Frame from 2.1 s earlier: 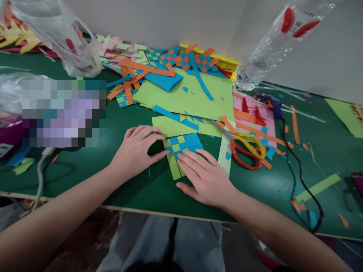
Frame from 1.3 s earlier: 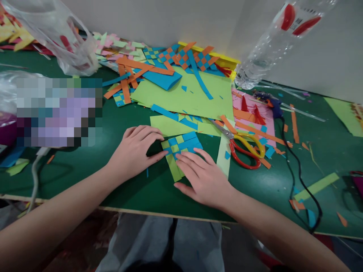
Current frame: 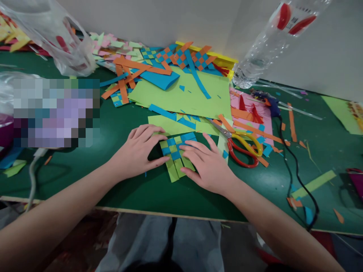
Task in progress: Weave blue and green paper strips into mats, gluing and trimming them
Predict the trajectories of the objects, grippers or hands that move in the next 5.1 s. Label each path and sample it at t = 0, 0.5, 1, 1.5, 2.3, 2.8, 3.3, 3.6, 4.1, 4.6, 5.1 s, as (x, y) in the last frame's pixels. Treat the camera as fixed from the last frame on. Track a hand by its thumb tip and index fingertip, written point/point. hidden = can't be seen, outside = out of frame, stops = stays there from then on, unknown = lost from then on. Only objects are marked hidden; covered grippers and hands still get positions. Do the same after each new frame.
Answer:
left hand: (168, 157)/(167, 142) (166, 155)/(166, 142) (166, 153)/(167, 142) (166, 153)/(167, 142) (166, 153)/(166, 142) (163, 150)/(171, 148) (163, 151)/(171, 150) (163, 153)/(170, 154) (165, 155)/(170, 154) (163, 158)/(171, 154) (167, 165)/(172, 154)
right hand: (182, 169)/(181, 158) (180, 169)/(180, 157) (182, 166)/(180, 157) (184, 163)/(181, 157) (184, 165)/(179, 158) (183, 164)/(178, 157) (180, 166)/(178, 158) (180, 166)/(177, 157) (175, 180)/(174, 162) (178, 172)/(177, 171) (181, 168)/(179, 170)

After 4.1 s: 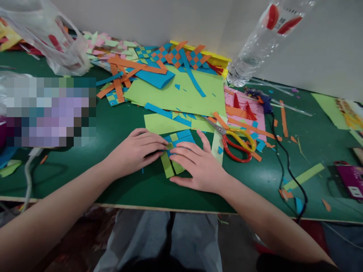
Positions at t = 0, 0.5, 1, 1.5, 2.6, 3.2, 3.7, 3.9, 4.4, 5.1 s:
blue hot glue gun: (262, 99) (262, 99) (262, 99) (262, 99) (268, 96) (242, 98) (202, 131) (197, 134) (193, 134) (192, 135)
left hand: (161, 152)/(167, 151) (160, 154)/(168, 151) (163, 161)/(168, 151) (162, 155)/(166, 151) (163, 154)/(168, 151) (165, 154)/(166, 152) (159, 145)/(154, 155) (159, 146)/(153, 156) stops
right hand: (172, 175)/(170, 158) (174, 168)/(173, 167) (176, 163)/(175, 166) (186, 158)/(184, 155) (270, 102)/(276, 102) (236, 114)/(249, 103) (211, 147)/(215, 131) (207, 150)/(211, 134) stops

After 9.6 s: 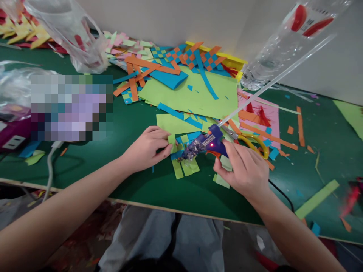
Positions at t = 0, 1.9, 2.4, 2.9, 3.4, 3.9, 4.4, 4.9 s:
blue hot glue gun: (207, 142) (283, 101) (278, 103) stops
red and yellow scissors: (242, 139) (242, 139) (242, 139) (241, 141) (252, 137) (228, 130) (218, 137) (220, 142)
left hand: (171, 146)/(162, 156) (164, 140)/(165, 148) (166, 153)/(165, 160) (169, 178)/(171, 178) (165, 176)/(169, 172) (164, 145)/(164, 138) (168, 150)/(169, 141) (169, 152)/(171, 140)
right hand: (218, 157)/(224, 142) (273, 103)/(289, 107) (264, 118)/(267, 123) (243, 152)/(249, 147) (254, 151)/(262, 138) (231, 139)/(233, 124) (226, 142)/(227, 130) (231, 143)/(226, 134)

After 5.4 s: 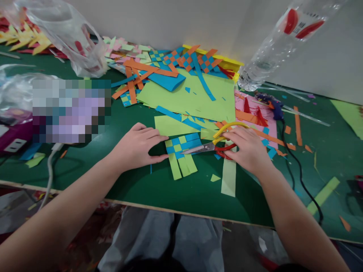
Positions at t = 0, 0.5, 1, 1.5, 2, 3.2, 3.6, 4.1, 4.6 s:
left hand: (168, 153)/(168, 140) (167, 154)/(166, 142) (167, 160)/(165, 141) (168, 157)/(166, 140) (168, 151)/(168, 140) (166, 149)/(170, 139) (166, 148)/(169, 139) (164, 147)/(162, 142) (164, 147)/(163, 147)
right hand: (226, 146)/(220, 137) (225, 146)/(220, 138) (226, 146)/(221, 139) (226, 146)/(220, 139) (225, 146)/(221, 139) (224, 148)/(222, 141) (224, 150)/(221, 143) stops

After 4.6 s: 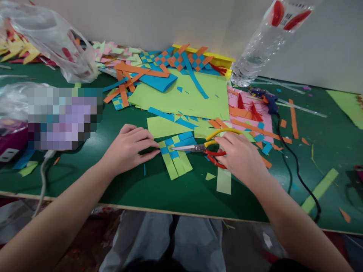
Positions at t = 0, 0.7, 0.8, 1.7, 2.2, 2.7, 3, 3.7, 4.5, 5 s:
left hand: (157, 149)/(156, 148) (154, 144)/(154, 146) (155, 146)/(155, 148) (157, 145)/(161, 144) (156, 142)/(162, 139) (160, 146)/(162, 144) stops
right hand: (221, 148)/(215, 142) (220, 149)/(215, 144) (221, 150)/(215, 144) (220, 148)/(218, 140) (221, 151)/(217, 144) (221, 151)/(217, 144) (220, 151)/(216, 144) (214, 145)/(209, 140) (217, 138)/(208, 137) (221, 140)/(210, 140)

